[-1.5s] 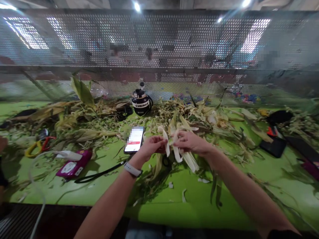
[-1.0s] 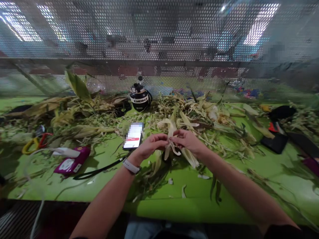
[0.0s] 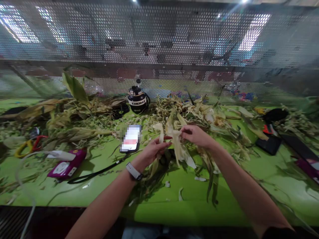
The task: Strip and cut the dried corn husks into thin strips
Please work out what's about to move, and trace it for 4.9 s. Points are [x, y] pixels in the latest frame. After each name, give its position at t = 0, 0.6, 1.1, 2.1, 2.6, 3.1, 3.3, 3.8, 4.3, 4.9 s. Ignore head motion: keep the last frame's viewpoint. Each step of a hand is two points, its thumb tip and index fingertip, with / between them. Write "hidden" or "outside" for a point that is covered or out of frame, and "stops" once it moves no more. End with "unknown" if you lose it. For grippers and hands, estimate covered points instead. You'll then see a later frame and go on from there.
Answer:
pale dried corn husk: [174, 141] [170, 141] [169, 138] [171, 145] [170, 144] [171, 147] [151, 128] [168, 142] [169, 141] [158, 136]
left hand: [171, 145]/[171, 141] [170, 141]/[167, 145] [171, 141]/[168, 145] [173, 150]/[167, 154] [170, 149]/[167, 153] [164, 149]/[167, 149] [147, 133]/[149, 134] [169, 147]/[164, 151] [171, 145]/[166, 149] [159, 134]/[164, 139]
right hand: [178, 135]/[179, 138] [177, 144]/[173, 138] [173, 139]/[178, 143] [173, 146]/[173, 149] [173, 147]/[172, 150] [173, 147]/[174, 149] [195, 126]/[194, 130] [171, 144]/[175, 145] [169, 142]/[170, 138] [180, 130]/[183, 129]

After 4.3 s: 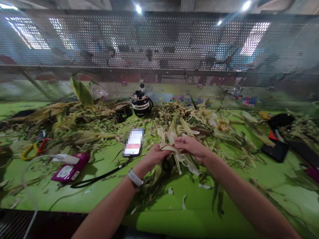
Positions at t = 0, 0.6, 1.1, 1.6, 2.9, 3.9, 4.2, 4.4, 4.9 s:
pale dried corn husk: [172, 146] [161, 140] [167, 152] [172, 145] [169, 150] [174, 141] [173, 134] [173, 131] [182, 131]
left hand: [174, 150]/[169, 155] [162, 138]/[167, 143] [167, 143]/[173, 153] [171, 141]/[177, 153] [166, 150]/[158, 157] [164, 127]/[161, 129] [168, 126]/[165, 130] [171, 133]/[168, 131] [162, 126]/[161, 120]
right hand: [173, 147]/[173, 143] [184, 135]/[186, 134] [168, 148]/[170, 150] unknown

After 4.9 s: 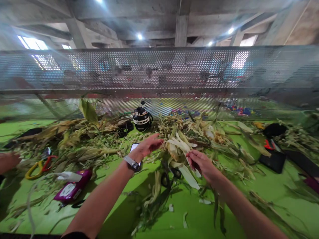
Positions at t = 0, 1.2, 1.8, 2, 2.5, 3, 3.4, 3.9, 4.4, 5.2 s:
pale dried corn husk: [179, 145] [187, 141] [178, 147] [175, 150] [158, 147] [165, 153] [177, 146] [182, 148] [179, 154] [178, 162]
left hand: [161, 140]/[160, 135] [181, 140]/[181, 147] [180, 151]/[182, 151] [173, 141]/[173, 143] [155, 139]/[156, 141] [159, 143]/[160, 146] [176, 143]/[174, 148] [168, 148]/[164, 151] [174, 154]/[171, 160] [174, 170]/[173, 169]
right hand: [188, 153]/[188, 158] [191, 137]/[190, 140] [179, 153]/[180, 157] [175, 158]/[177, 164] [175, 182]/[175, 178] [174, 161]/[178, 160] [180, 143]/[179, 139] [222, 146]/[219, 141] [194, 159]/[195, 159] [182, 158]/[183, 161]

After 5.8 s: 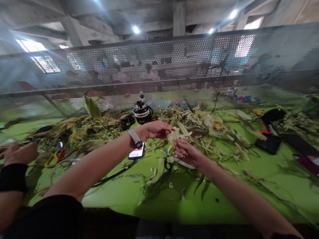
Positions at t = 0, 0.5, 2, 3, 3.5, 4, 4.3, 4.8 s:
pale dried corn husk: [174, 136] [173, 138] [174, 134] [177, 135] [181, 141] [180, 141] [178, 142] [174, 144]
left hand: [174, 131]/[173, 131] [169, 141]/[169, 143] [174, 136]/[171, 137] [173, 139]/[173, 137] [178, 144]/[180, 148] [177, 147]/[175, 148] [175, 143]/[174, 143] [175, 144]/[171, 146]
right hand: [177, 144]/[176, 146] [175, 144]/[176, 148] [176, 135]/[178, 137] [179, 137]/[180, 140] [183, 136]/[183, 136] [182, 138]/[182, 138] [182, 138]/[184, 139] [178, 140]/[177, 141]

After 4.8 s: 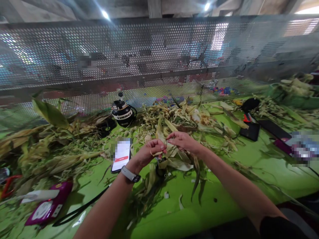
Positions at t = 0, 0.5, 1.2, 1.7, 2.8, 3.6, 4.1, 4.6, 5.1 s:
pale dried corn husk: [164, 147] [172, 149] [169, 146] [170, 146] [168, 147] [169, 142] [169, 140] stops
left hand: [166, 148]/[162, 150] [169, 153]/[168, 155] [170, 148]/[170, 151] [170, 150]/[169, 148] [166, 149]/[166, 145] [168, 145]/[168, 141] stops
right hand: [169, 143]/[168, 143] [176, 141]/[179, 144] [171, 141]/[177, 147] [173, 147]/[179, 150] [171, 153]/[170, 151] [171, 148]/[170, 150] [170, 145]/[171, 147] [175, 140]/[174, 143] [169, 134]/[177, 145]

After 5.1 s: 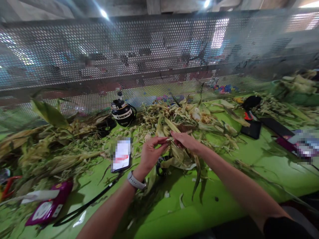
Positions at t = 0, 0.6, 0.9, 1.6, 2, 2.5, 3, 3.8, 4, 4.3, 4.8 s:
pale dried corn husk: [170, 139] [168, 137] [165, 140] [166, 142] [165, 139] [166, 141] [166, 140] [163, 146] [162, 147] [162, 146] [165, 141]
left hand: [169, 145]/[168, 139] [163, 139]/[162, 134] [157, 138]/[157, 133] [164, 144]/[161, 140] [164, 138]/[162, 137] [164, 140]/[163, 138] [164, 143]/[164, 138] [166, 145]/[163, 140] [166, 145]/[162, 143] [164, 144]/[166, 144] [166, 140]/[166, 148]
right hand: [169, 133]/[177, 144] [178, 131]/[182, 136] [171, 133]/[174, 135] [167, 141]/[171, 143] [168, 137]/[171, 140] [168, 138]/[171, 141] [169, 135]/[172, 139] [163, 149]/[164, 153] [163, 152]/[163, 155] [161, 154]/[162, 158] [167, 140]/[167, 142]

